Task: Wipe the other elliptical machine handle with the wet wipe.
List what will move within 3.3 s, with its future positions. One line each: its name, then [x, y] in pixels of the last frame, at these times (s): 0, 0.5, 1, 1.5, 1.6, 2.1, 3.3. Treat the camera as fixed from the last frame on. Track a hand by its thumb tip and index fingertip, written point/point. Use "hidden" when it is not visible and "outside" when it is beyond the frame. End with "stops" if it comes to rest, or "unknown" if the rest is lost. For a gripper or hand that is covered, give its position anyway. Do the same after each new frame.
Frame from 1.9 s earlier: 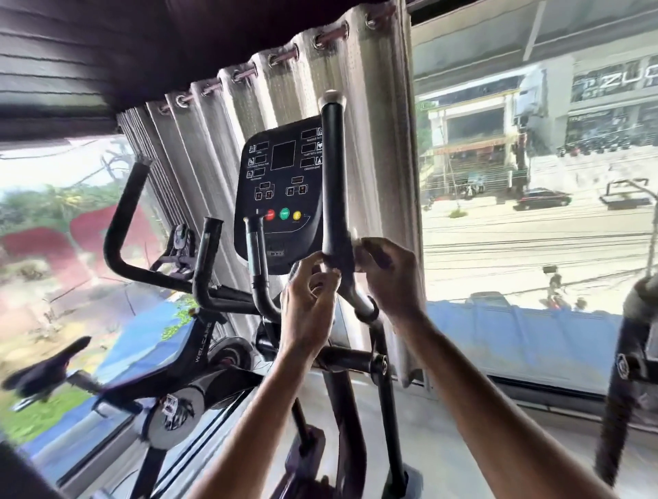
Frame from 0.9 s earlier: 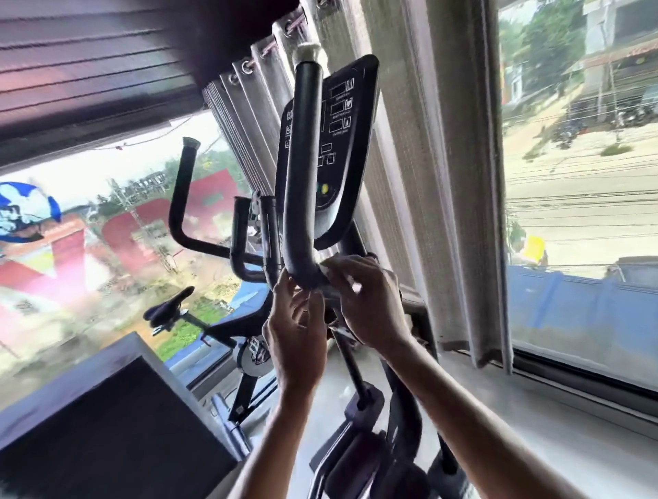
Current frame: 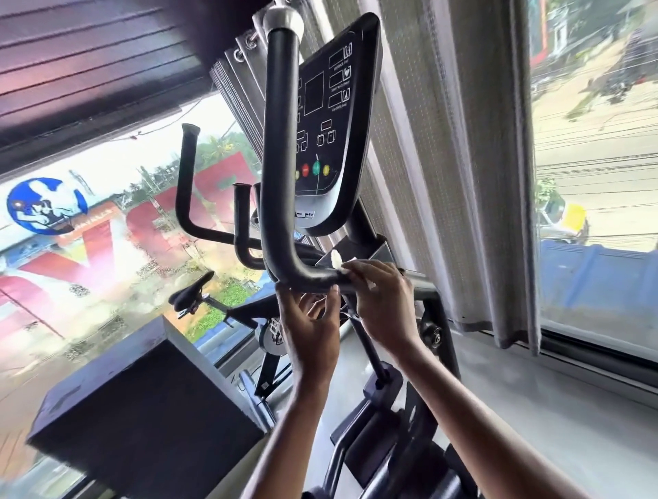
white wet wipe: [340, 262] [355, 267] [384, 270] [390, 269] [389, 268] [367, 265] [369, 322]
left hand: [333, 288]/[308, 268] [335, 288]/[317, 270] [338, 288]/[320, 271] [337, 287]/[323, 274] [336, 287]/[322, 272] [330, 290]/[318, 273] [363, 321]/[359, 304]
right hand: [355, 271]/[349, 266] [366, 284]/[362, 273] [391, 284]/[389, 274] [403, 283]/[396, 273] [400, 280]/[394, 270] [369, 275]/[366, 270] [379, 324]/[371, 319]

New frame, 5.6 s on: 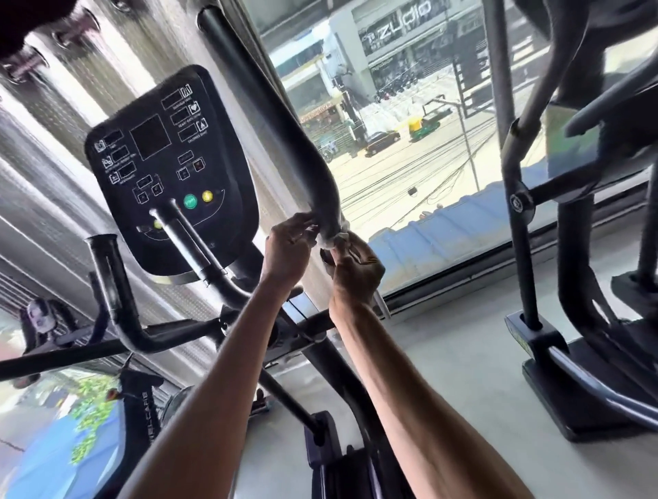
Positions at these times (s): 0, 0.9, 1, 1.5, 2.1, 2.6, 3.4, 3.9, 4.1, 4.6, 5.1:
white wet wipe: [339, 235] [295, 214] [298, 219] [319, 241] [318, 240] [310, 232] [338, 313] [320, 397] [309, 413] [270, 401] [223, 342]
left hand: [316, 232]/[327, 219] [321, 262]/[320, 240] [323, 271]/[321, 246] [339, 281]/[322, 260] [337, 282]/[325, 261] [327, 284]/[328, 265] [329, 310]/[328, 303] [316, 410]/[299, 397] [309, 428]/[297, 411] [261, 408]/[260, 410] [227, 343]/[230, 339]
right hand: [330, 235]/[334, 231] [316, 221]/[310, 217] [320, 227]/[315, 226] [354, 265]/[341, 262] [329, 264]/[330, 258] [321, 259]/[327, 255] [325, 301]/[326, 297] [315, 384]/[315, 384] [299, 400]/[301, 401] [270, 382]/[272, 381] [224, 333]/[223, 346]

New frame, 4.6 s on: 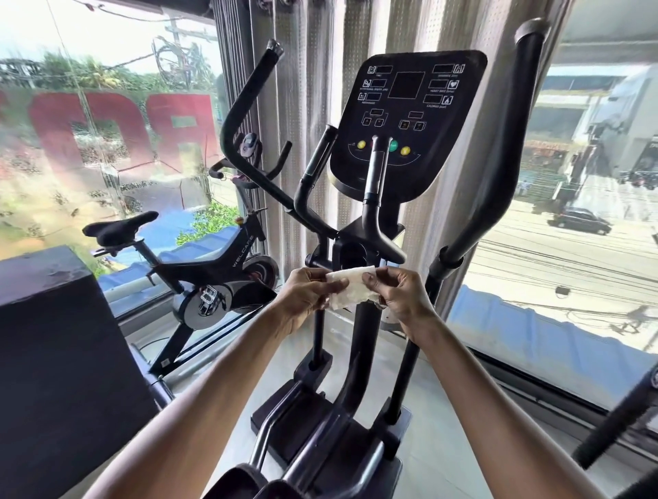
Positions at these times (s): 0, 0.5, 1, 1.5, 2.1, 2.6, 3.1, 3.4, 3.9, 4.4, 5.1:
white wet wipe: [353, 287] [355, 238] [390, 145] [372, 149] [372, 150] [363, 158] [393, 145] [380, 155] [359, 194] [364, 139] [383, 138]
left hand: [349, 284]/[341, 288] [358, 240]/[359, 241] [364, 204]/[364, 194] [380, 207]/[374, 191] [381, 206]/[372, 198] [380, 204]/[372, 196] [380, 202]/[372, 194] [380, 202]/[373, 194] [379, 206]/[375, 205] stops
right hand: [362, 278]/[362, 279] [360, 234]/[352, 240] [397, 156]/[394, 149] [373, 169]/[368, 156] [379, 161]/[371, 162] [378, 157]/[370, 158] [391, 165]/[377, 156] [389, 171]/[384, 160] [367, 177]/[367, 186] [381, 135]/[373, 136] [394, 134]/[381, 134]

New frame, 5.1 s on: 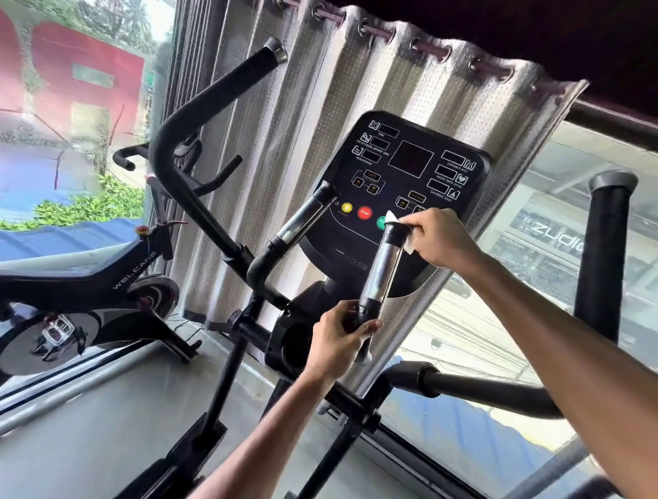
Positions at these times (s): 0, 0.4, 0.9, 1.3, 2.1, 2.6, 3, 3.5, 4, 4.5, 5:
white wet wipe: [399, 226] [379, 231] [352, 290] [389, 284] [369, 303] [362, 339] [376, 332] [369, 342] [385, 310] [367, 341] [367, 342]
left hand: [382, 321]/[371, 310] [382, 321]/[372, 312] [376, 333]/[369, 322] [369, 341]/[365, 322] [340, 358]/[363, 331] [330, 327]/[350, 327] [343, 320]/[359, 322] [362, 330]/[361, 322] [366, 332]/[364, 322] [373, 339]/[365, 332] [369, 353]/[362, 345]
right hand: [418, 228]/[396, 220] [398, 243]/[381, 241] [371, 298]/[356, 300] [391, 298]/[388, 284] [366, 327]/[359, 302] [362, 348]/[358, 335] [379, 338]/[378, 332] [374, 353]/[370, 345] [390, 320]/[382, 315] [371, 360]/[374, 348] [371, 359]/[371, 349]

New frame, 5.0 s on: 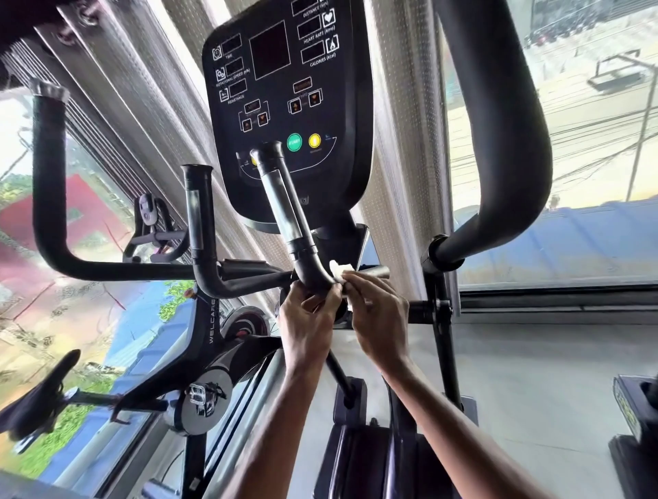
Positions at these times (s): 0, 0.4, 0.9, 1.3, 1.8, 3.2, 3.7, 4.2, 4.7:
white wet wipe: [340, 272] [361, 267] [374, 259] [367, 263] [371, 262] [374, 287] [337, 304] [307, 269] [291, 281]
left hand: [339, 283]/[330, 281] [347, 284]/[336, 281] [353, 285]/[346, 285] [355, 282]/[348, 283] [353, 282]/[344, 279] [341, 268]/[337, 279] [300, 271]/[318, 270] [283, 284]/[309, 278] [329, 307]/[338, 290]
right hand: [354, 283]/[350, 274] [370, 279]/[367, 267] [380, 267]/[377, 259] [379, 270]/[374, 261] [378, 259]/[370, 266] [378, 283]/[376, 280] [327, 302]/[337, 299] [313, 275]/[308, 259] [303, 278]/[300, 282]

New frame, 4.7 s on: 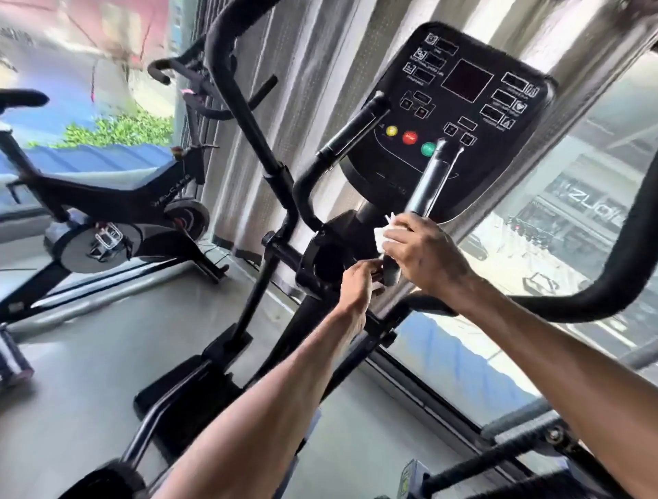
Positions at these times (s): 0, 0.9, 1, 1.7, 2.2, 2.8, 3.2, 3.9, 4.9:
white wet wipe: [387, 236] [378, 263] [379, 264] [378, 244] [384, 237] [423, 164] [402, 209] [432, 134] [443, 135]
left hand: [377, 272]/[389, 267] [358, 279]/[383, 280] [354, 279]/[382, 280] [373, 267]/[389, 267] [372, 265]/[387, 269] [396, 230]/[405, 241] [396, 230]/[403, 241] [411, 207]/[408, 240] [411, 206]/[412, 238]
right hand: [398, 241]/[391, 242] [378, 293]/[382, 281] [377, 295]/[380, 282] [390, 235]/[396, 242] [402, 236]/[397, 239] [438, 158]/[428, 158] [412, 204]/[409, 209] [453, 130]/[450, 134] [456, 141]/[444, 138]

